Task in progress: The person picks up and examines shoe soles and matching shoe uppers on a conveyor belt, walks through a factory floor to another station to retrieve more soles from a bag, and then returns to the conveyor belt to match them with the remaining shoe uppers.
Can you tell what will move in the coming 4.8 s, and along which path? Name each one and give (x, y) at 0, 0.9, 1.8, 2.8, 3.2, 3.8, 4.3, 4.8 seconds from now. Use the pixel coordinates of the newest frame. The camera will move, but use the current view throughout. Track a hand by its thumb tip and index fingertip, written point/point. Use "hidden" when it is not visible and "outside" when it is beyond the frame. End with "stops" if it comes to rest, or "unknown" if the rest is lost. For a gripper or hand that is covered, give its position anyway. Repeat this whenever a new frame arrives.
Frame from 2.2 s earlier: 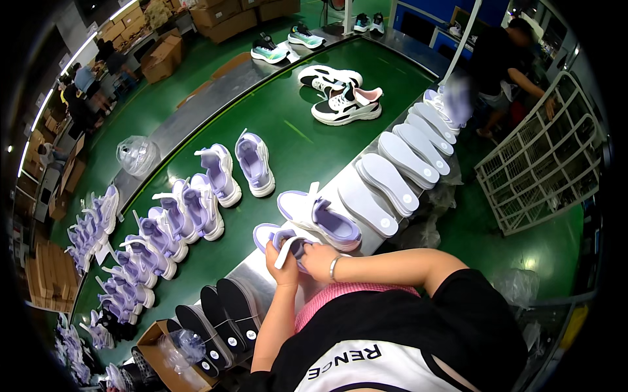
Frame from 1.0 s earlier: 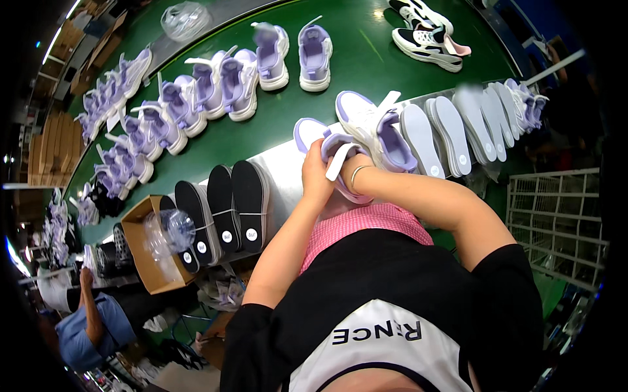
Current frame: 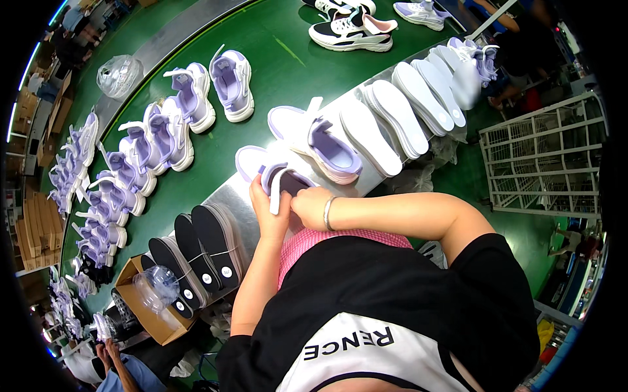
white and lavender sneaker: (272, 176) (273, 172) (282, 168) (280, 162) (290, 165) (284, 163) (288, 164) (267, 170)
light grey insole: (292, 184) (329, 188) (384, 128) stops
light grey insole: (424, 95) (424, 95) (423, 91) (305, 165) (314, 171) (311, 173) (309, 175) (306, 183)
left hand: (285, 192)/(261, 173) (276, 181)/(270, 167) (268, 161)/(263, 154) (291, 174)/(282, 160) (292, 172)/(284, 156) (294, 167)/(284, 159) (291, 168)/(283, 158) (266, 175)/(237, 153)
right hand: (303, 214)/(299, 204) (318, 181)/(317, 188) (422, 100)/(428, 89) (307, 185)/(307, 176) (335, 185)/(335, 177) (303, 184)/(291, 171) (331, 199)/(328, 195) (406, 86)/(403, 78)

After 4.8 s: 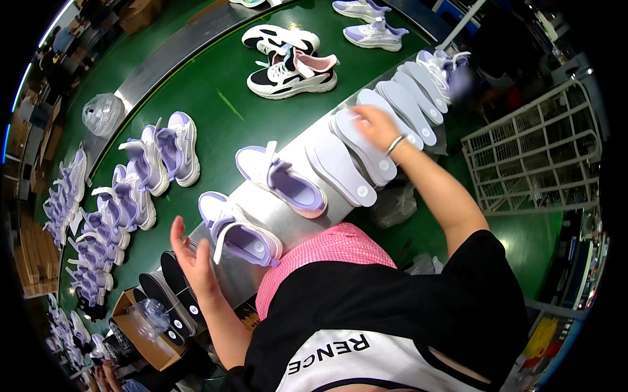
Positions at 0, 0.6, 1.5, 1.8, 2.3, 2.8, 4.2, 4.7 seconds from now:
white and lavender sneaker: (281, 180) (286, 181) (254, 183) (280, 181) (275, 173) (282, 188) (197, 141) (197, 141)
black, white and pink sneaker: (291, 77) (291, 77) (291, 77) (291, 77) (291, 77) (291, 77) (271, 84) (275, 66)
black, white and pink sneaker: (281, 41) (281, 41) (281, 41) (281, 41) (281, 41) (281, 41) (273, 55) (299, 54)
light grey insole: (420, 93) (399, 84) (271, 185) hidden hidden hidden hidden hidden
left hand: (210, 242)/(186, 220) (268, 165)/(261, 162) (252, 177)/(248, 179) (290, 169)/(282, 158) (276, 160)/(271, 156) (273, 185)/(259, 180) (270, 88)/(252, 89) (262, 50)/(266, 56)
right hand: (357, 122)/(354, 112) (412, 97)/(413, 103) (293, 198)/(295, 193) (319, 187)/(318, 181) (310, 185)/(308, 176) (326, 208)/(320, 194) (288, 56)/(289, 61) (315, 56)/(313, 63)

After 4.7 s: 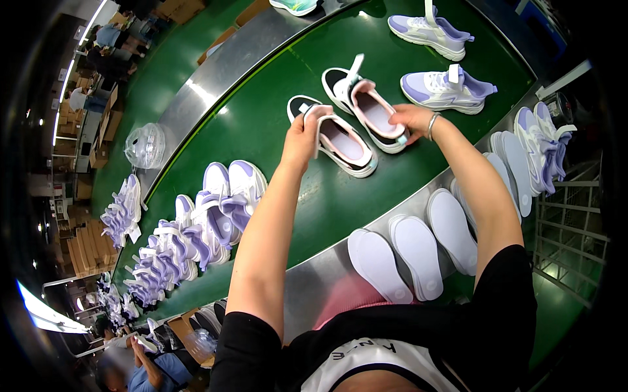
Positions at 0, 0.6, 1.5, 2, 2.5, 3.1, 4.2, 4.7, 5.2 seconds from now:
black, white and pink sneaker: (332, 137) (332, 137) (387, 118) stops
black, white and pink sneaker: (366, 109) (421, 100) stops
white and lavender sneaker: (446, 90) (440, 95) (400, 11) (241, 271) (278, 327) stops
white and lavender sneaker: (429, 34) (429, 34) outside (227, 308) (275, 326) (282, 321) stops
light grey insole: hidden hidden hidden hidden (355, 285) (371, 267) (305, 329) (298, 325) hidden
left hand: (313, 113)/(320, 116) (342, 157)/(316, 150) (410, 137)/(382, 111) (274, 310)/(270, 279) (292, 318)/(274, 310) (273, 301)/(277, 290) (298, 294)/(287, 287) (296, 299)/(287, 286) (309, 304)/(302, 290)
right hand: (388, 120)/(385, 120) (473, 93)/(466, 84) (454, 40)/(455, 33) (291, 309)/(289, 298) (343, 301)/(346, 294) (384, 278)/(392, 272) (330, 335)/(334, 322) (315, 319)/(320, 314) (314, 314)/(315, 304)

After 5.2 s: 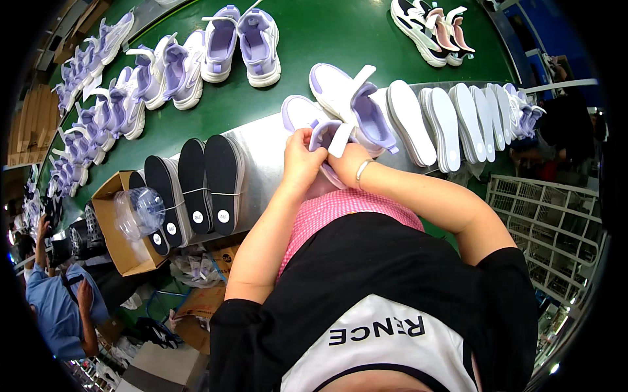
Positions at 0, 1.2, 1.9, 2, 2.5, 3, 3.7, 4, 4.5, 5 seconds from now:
white and lavender sneaker: (351, 106) (351, 106) (351, 106) (379, 102) (381, 119) (373, 122) (373, 124) (375, 128) (380, 131) (382, 128)
white and lavender sneaker: (316, 135) (332, 129) (322, 123) stops
light grey insole: (444, 127) (444, 127) (444, 125) (442, 118) (384, 140) (378, 137) (382, 139) (384, 140) (394, 144) (368, 141)
left hand: (322, 150)/(314, 135) (333, 137)/(319, 124) (366, 107)/(345, 69) (368, 96)/(355, 75) (375, 111)/(367, 104) (371, 110)/(364, 103) (376, 106)/(369, 104) (374, 101)/(368, 106) (372, 95)/(373, 107) (404, 108)/(386, 88)
right hand: (330, 161)/(328, 153) (360, 185)/(355, 178) (440, 136)/(454, 133) (438, 130)/(452, 127) (386, 152)/(386, 148) (382, 153)/(387, 152) (380, 146)/(380, 143) (405, 175)/(400, 167) (394, 117)/(389, 111) (414, 119)/(413, 121)

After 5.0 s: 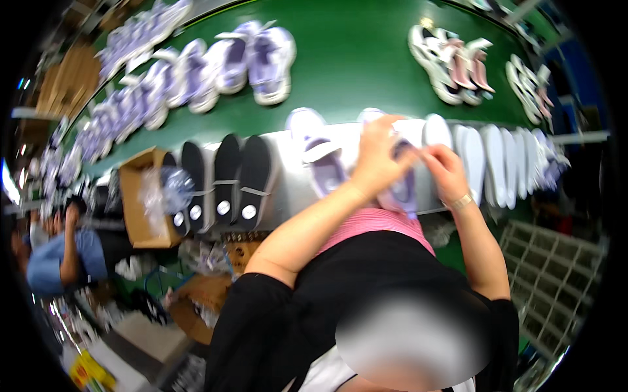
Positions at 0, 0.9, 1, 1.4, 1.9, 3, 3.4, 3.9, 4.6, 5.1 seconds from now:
black, white and pink sneaker: (439, 65) (439, 65) (439, 65) (439, 65) (438, 52) (419, 51) (427, 44) outside (242, 14) (479, 231)
black, white and pink sneaker: (468, 65) (468, 65) (468, 65) (468, 65) (468, 67) (453, 65) (466, 56) outside (339, 32) (528, 153)
white and lavender sneaker: (391, 162) (333, 147) (324, 131) (313, 34) (307, 45) (307, 45) (307, 45) (307, 45) hidden hidden
white and lavender sneaker: (318, 152) (289, 134) (284, 113) (290, 29) (279, 44) (279, 44) (279, 44) hidden hidden hidden
white and lavender sneaker: (543, 159) (543, 159) (543, 159) (543, 159) (534, 162) (534, 157) (563, 151) (434, 124) (347, 172) (394, 223)
white and lavender sneaker: (556, 163) (556, 163) (556, 163) (556, 163) (555, 161) (552, 151) (576, 138) (463, 99) (378, 139) (442, 209)
light grey insole: (378, 171) (341, 158) hidden hidden hidden hidden hidden hidden hidden hidden
left hand: (415, 146)/(400, 122) (337, 166)/(321, 124) (317, 142)/(302, 103) (380, 47)/(379, 27) (453, 95)/(450, 67) (434, 95)/(431, 82) (451, 86)/(446, 71) (352, 86)/(367, 64) (290, 118)/(299, 106) (460, 197)/(462, 153)
right hand: (426, 158)/(424, 160) (442, 168)/(444, 154) (493, 157)/(493, 151) (539, 162)/(539, 160) (549, 171)/(550, 175) (545, 177)/(547, 173) (570, 171)/(570, 165) (463, 147)/(460, 130) (367, 185)/(379, 176) unknown

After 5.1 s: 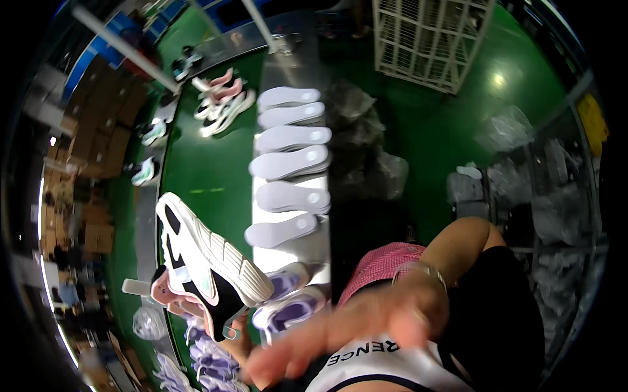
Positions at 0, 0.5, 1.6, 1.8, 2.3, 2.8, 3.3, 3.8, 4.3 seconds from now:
black, white and pink sneaker: (269, 284) (413, 147) (484, 57) (504, 61) (541, 72) (573, 100) (595, 133) hidden hidden
black, white and pink sneaker: (204, 269) (452, 144) (501, 69) (517, 72) (547, 80) (576, 104) (597, 139) hidden hidden
left hand: (245, 302)/(225, 294) (453, 167)/(439, 145) (493, 71)/(492, 73) (507, 73)/(507, 75) (535, 74)/(536, 76) (565, 90)/(566, 93) (589, 121)/(590, 126) unknown

